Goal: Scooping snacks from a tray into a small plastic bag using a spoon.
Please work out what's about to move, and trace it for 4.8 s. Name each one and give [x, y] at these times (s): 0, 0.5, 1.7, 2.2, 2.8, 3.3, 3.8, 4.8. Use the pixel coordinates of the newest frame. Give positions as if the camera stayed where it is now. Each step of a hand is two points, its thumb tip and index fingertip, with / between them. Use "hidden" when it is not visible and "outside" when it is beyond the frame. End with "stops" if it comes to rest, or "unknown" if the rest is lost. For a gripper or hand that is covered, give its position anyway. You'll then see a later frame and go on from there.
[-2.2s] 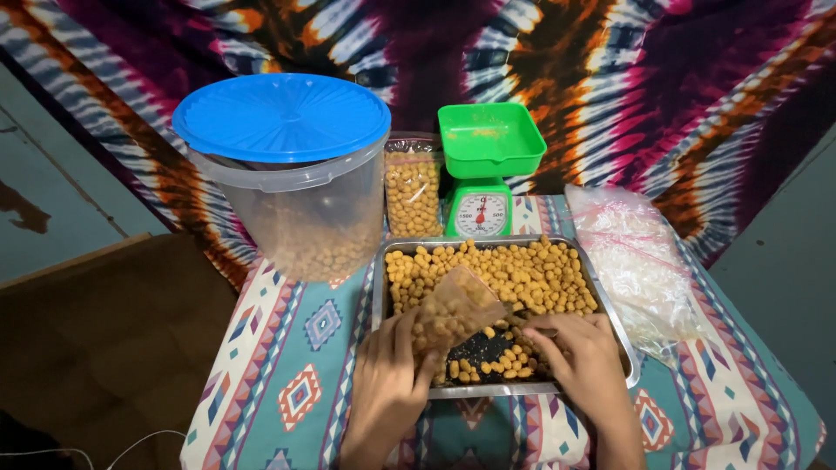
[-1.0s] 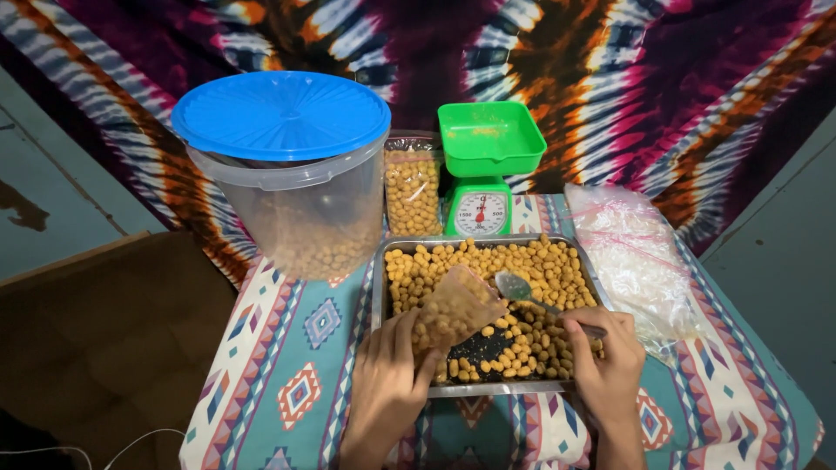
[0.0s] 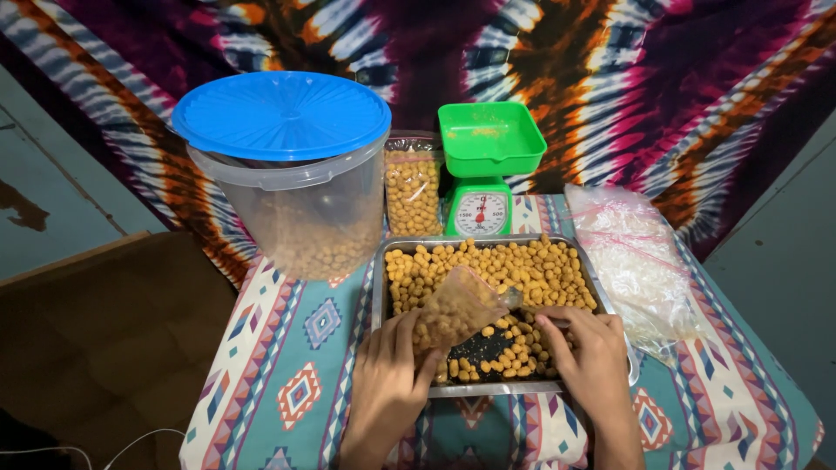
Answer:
metal spoon: [524, 305] [531, 302] [524, 305] [525, 300] [518, 302] [530, 306] [526, 305] [537, 295]
right hand: [540, 321]/[537, 317] [550, 320]/[548, 313] [541, 323]/[541, 314] [536, 323]/[536, 316] [534, 325]/[531, 312] [544, 319]/[539, 317] [545, 320]/[540, 314] [560, 318]/[551, 315]

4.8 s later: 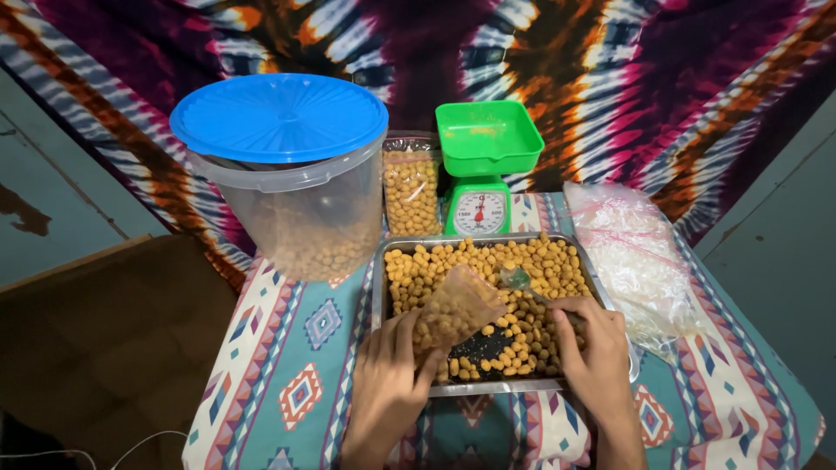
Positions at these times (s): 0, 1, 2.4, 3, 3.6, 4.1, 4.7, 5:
metal spoon: [536, 294] [530, 299] [536, 302] [520, 300] [526, 298] [520, 303] [539, 287] [548, 296]
right hand: [558, 315]/[549, 313] [548, 316]/[541, 311] [559, 317]/[551, 314] [536, 321]/[529, 310] [542, 317]/[536, 313] [535, 324]/[530, 315] [561, 315]/[554, 307] [580, 313]/[574, 315]

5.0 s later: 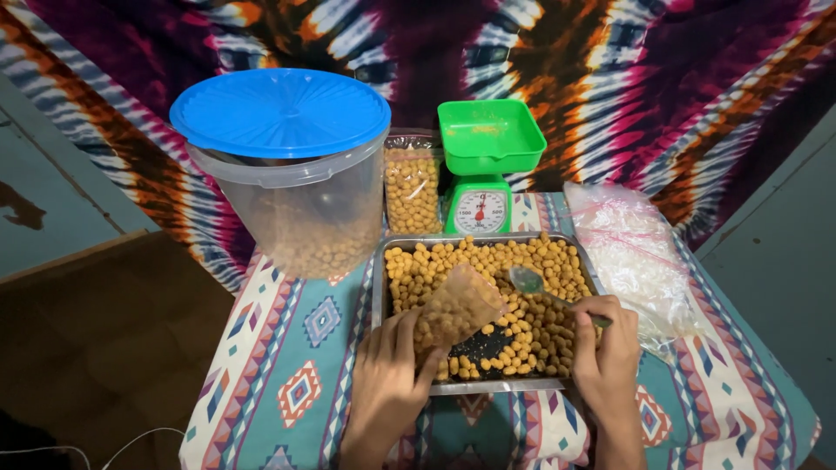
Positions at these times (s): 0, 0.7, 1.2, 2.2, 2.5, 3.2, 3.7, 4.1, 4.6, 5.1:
metal spoon: [550, 296] [528, 297] [532, 294] [530, 298] [543, 293] [545, 310] [537, 299] [540, 298] [522, 303] [524, 301]
right hand: [582, 314]/[575, 315] [544, 317]/[538, 306] [553, 313]/[545, 306] [547, 315]/[542, 309] [567, 318]/[561, 314] [559, 318]/[555, 321] [553, 316]/[544, 312] [561, 316]/[554, 314] [544, 321]/[536, 315] [537, 327]/[532, 309]

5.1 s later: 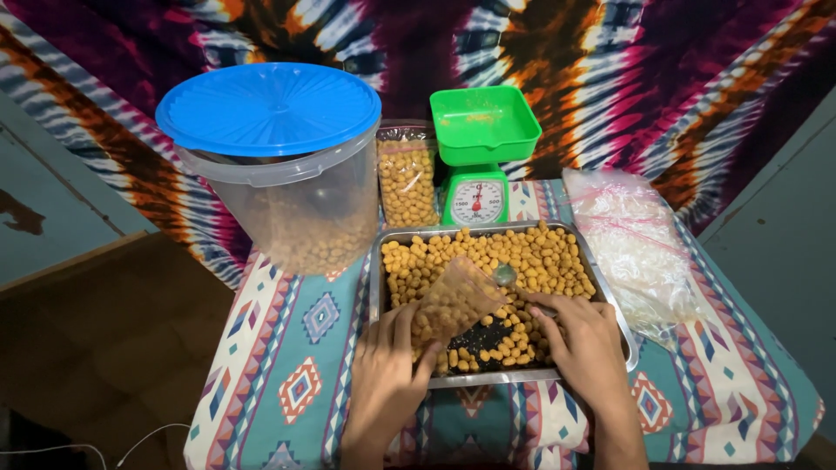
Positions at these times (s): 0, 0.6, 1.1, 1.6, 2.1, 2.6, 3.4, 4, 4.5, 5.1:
metal spoon: [520, 290] [539, 284] [550, 301] [543, 292] [535, 293] [531, 290] [541, 288] [537, 292] [536, 291] [529, 291]
right hand: [534, 316]/[529, 297] [569, 309]/[561, 303] [587, 302]/[580, 308] [560, 302]/[557, 299] [556, 304]/[550, 303] [553, 305]/[547, 299] [568, 307]/[562, 301] [549, 305]/[546, 300] [555, 304]/[549, 301] [543, 307]/[542, 299]

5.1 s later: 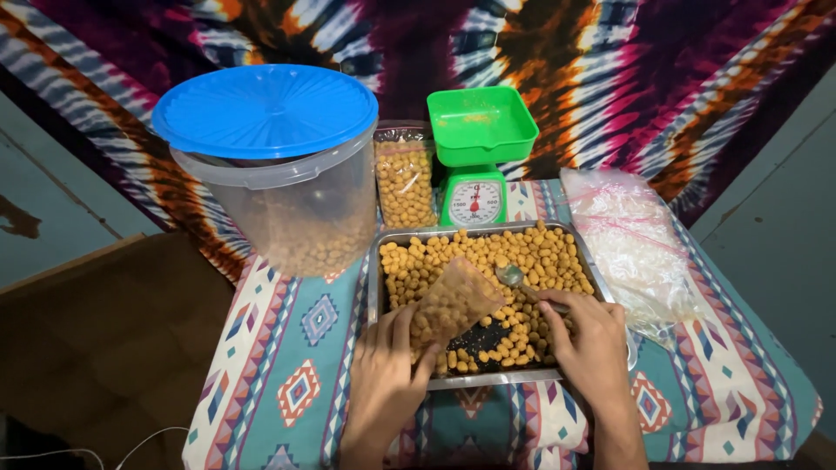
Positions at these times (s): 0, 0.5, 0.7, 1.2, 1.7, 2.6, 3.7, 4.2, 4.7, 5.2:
metal spoon: [528, 291] [537, 283] [537, 286] [529, 294] [531, 293] [539, 317] [529, 300] [535, 296] [538, 290] [525, 302]
right hand: [542, 307]/[540, 299] [561, 308]/[554, 301] [569, 310]/[561, 303] [541, 309]/[539, 300] [549, 306]/[545, 302] [549, 317]/[544, 322] [548, 313]/[544, 309] [558, 309]/[553, 307] [564, 311]/[557, 314] [535, 313]/[534, 305]

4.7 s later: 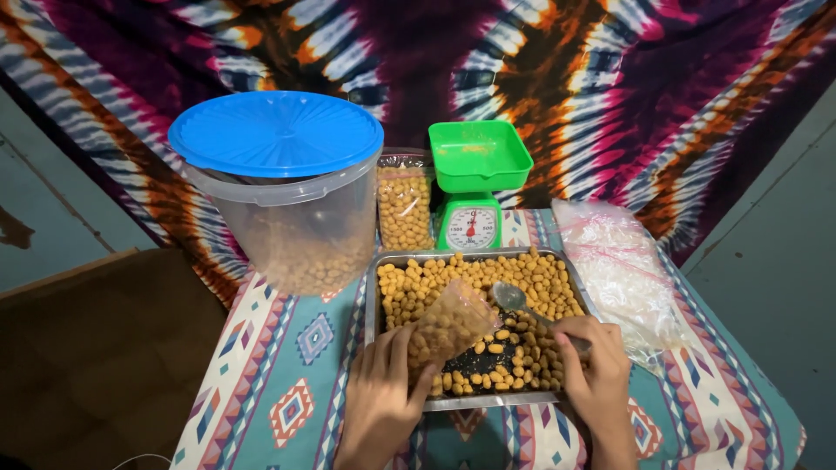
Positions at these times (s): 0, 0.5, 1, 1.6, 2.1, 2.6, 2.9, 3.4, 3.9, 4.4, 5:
metal spoon: [534, 313] [521, 325] [528, 318] [537, 314] [532, 322] [520, 320] [525, 317] [527, 317] [534, 319] [517, 318] [530, 314]
right hand: [559, 335]/[552, 337] [530, 336]/[529, 329] [546, 331]/[542, 325] [561, 330]/[552, 333] [555, 331]/[550, 332] [533, 336]/[530, 328] [542, 331]/[540, 325] [547, 329]/[544, 327] [563, 331]/[557, 336] [530, 336]/[527, 327] [547, 329]/[542, 325]

